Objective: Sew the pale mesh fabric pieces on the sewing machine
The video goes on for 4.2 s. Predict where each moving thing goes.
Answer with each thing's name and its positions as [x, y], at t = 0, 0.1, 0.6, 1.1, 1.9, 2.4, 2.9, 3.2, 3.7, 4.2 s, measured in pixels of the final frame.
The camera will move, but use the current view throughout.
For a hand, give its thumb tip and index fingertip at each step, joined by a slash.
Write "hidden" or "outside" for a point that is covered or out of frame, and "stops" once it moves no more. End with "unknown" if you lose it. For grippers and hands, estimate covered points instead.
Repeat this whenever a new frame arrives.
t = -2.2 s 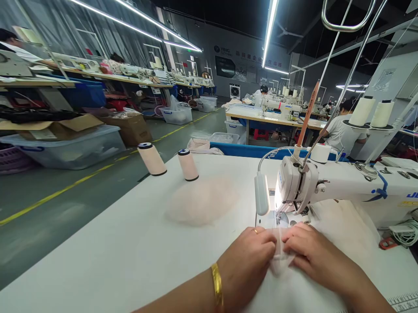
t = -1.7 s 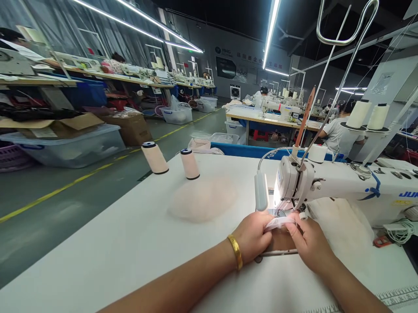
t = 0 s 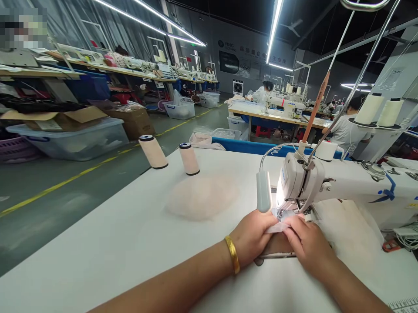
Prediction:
pale sheer mesh fabric piece: [280, 226] [282, 223] [279, 250] [279, 237] [280, 233] [280, 228] [280, 223] [280, 223] [280, 222] [274, 246]
left hand: [273, 228]/[276, 239] [274, 225]/[275, 238] [263, 246]/[276, 256] [265, 240]/[275, 245] [262, 244]/[271, 248] [267, 232]/[269, 242] [269, 225]/[270, 237] [267, 226]/[271, 235] [269, 225]/[271, 233] [266, 234]/[264, 242]
right hand: [288, 228]/[284, 235] [290, 223]/[285, 229] [299, 252]/[289, 260] [297, 245]/[287, 252] [296, 240]/[282, 243] [297, 238]/[284, 242] [297, 233]/[282, 230] [297, 232]/[281, 228] [296, 232]/[281, 228] [291, 241]/[283, 249]

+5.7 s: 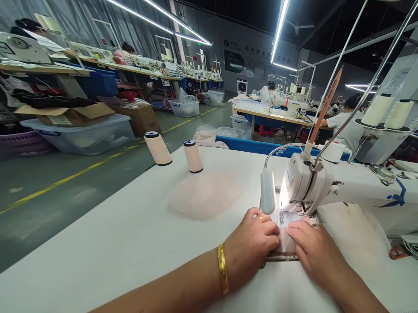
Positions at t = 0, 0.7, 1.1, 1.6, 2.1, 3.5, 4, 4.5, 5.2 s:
pale sheer mesh fabric piece: [284, 240] [282, 235] [283, 223] [282, 220] [263, 240] [273, 268] [275, 268] [274, 270] [276, 262]
left hand: [265, 246]/[277, 252] [265, 247]/[276, 251] [270, 231]/[277, 238] [271, 225]/[275, 222] [264, 219]/[262, 230] [278, 241]/[276, 250] [280, 241]/[274, 247] [283, 243]/[281, 239] [285, 246]/[278, 241]
right hand: [302, 241]/[283, 238] [298, 242]/[287, 250] [302, 239]/[282, 230] [301, 234]/[284, 226] [276, 250]/[265, 244] [282, 242]/[280, 238] [284, 238]/[286, 248] [284, 239]/[285, 250] [283, 241]/[287, 253]

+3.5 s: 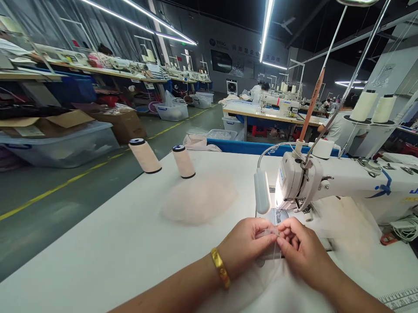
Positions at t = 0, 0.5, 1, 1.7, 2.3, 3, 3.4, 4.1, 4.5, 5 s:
pale sheer mesh fabric piece: [272, 265] [274, 265] [272, 267] [274, 259] [274, 264] [278, 253] [279, 247] [279, 245] [277, 241] [278, 228]
left hand: [275, 239]/[273, 248] [277, 239]/[272, 245] [280, 241]/[279, 237] [282, 243]/[275, 239] [279, 243]/[271, 244] [273, 238]/[273, 253] [272, 233]/[273, 246] [272, 231]/[275, 240] [264, 250]/[266, 257] [270, 231]/[271, 239]
right hand: [279, 239]/[277, 236] [281, 235]/[283, 245] [281, 237]/[283, 247] [281, 239]/[284, 250] [282, 238]/[283, 248] [284, 230]/[283, 238] [287, 230]/[279, 237] [290, 227]/[282, 234] [288, 242]/[286, 253] [287, 232]/[285, 242]

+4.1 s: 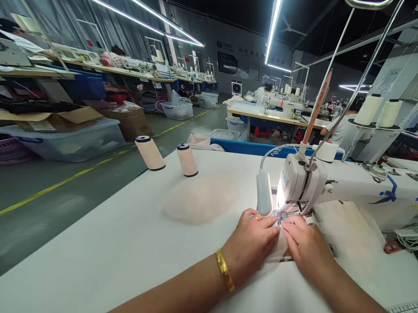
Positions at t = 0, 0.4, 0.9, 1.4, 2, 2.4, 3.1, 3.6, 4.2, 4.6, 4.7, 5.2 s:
pale sheer mesh fabric piece: [280, 249] [278, 244] [279, 231] [279, 245] [281, 239] [279, 243] [279, 233] [278, 229] [270, 242] [277, 240] [285, 236] [282, 239]
left hand: [272, 234]/[276, 243] [264, 253]/[266, 260] [271, 234]/[271, 242] [268, 247]/[267, 263] [264, 244]/[266, 253] [266, 247]/[269, 255] [266, 233]/[270, 246] [268, 227]/[269, 240] [267, 223]/[268, 225] [271, 240]/[263, 248] [272, 243]/[267, 249] [273, 244]/[275, 250]
right hand: [291, 230]/[282, 237] [289, 245]/[286, 257] [287, 235]/[285, 245] [291, 246]/[294, 260] [294, 236]/[288, 245] [291, 241]/[287, 255] [292, 236]/[282, 245] [293, 235]/[280, 236] [288, 237]/[281, 240] [299, 238]/[288, 242] [304, 234]/[293, 238] [296, 243]/[286, 253]

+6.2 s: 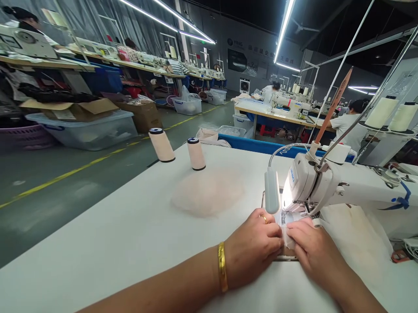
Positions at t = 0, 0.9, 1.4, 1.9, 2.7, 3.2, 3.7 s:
pale sheer mesh fabric piece: [286, 237] [284, 224] [280, 219] [269, 197] [191, 311] outside [201, 200]
left hand: [279, 245]/[279, 254] [274, 230]/[275, 240] [273, 211]/[273, 218] [273, 183]/[270, 182] outside/[206, 274] [132, 285]/[137, 278] unknown
right hand: [301, 238]/[284, 239] [302, 239]/[282, 238] [299, 234]/[284, 231] [299, 233]/[283, 225] [213, 283]/[202, 258] outside/[201, 281] [220, 164]/[225, 172]

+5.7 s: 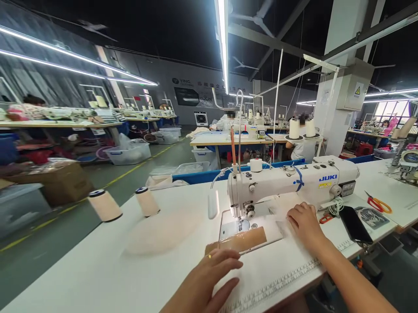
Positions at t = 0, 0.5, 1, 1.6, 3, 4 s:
pale sheer mesh fabric piece: [291, 213] [252, 261] [236, 274] [226, 284] [231, 272] [232, 274]
left hand: [238, 276]/[245, 268] [254, 248]/[248, 261] unknown
right hand: [290, 216]/[287, 221] [257, 245]/[259, 257] [244, 254]/[248, 271] [237, 264]/[233, 279] [237, 246]/[242, 250] [237, 243]/[241, 248]

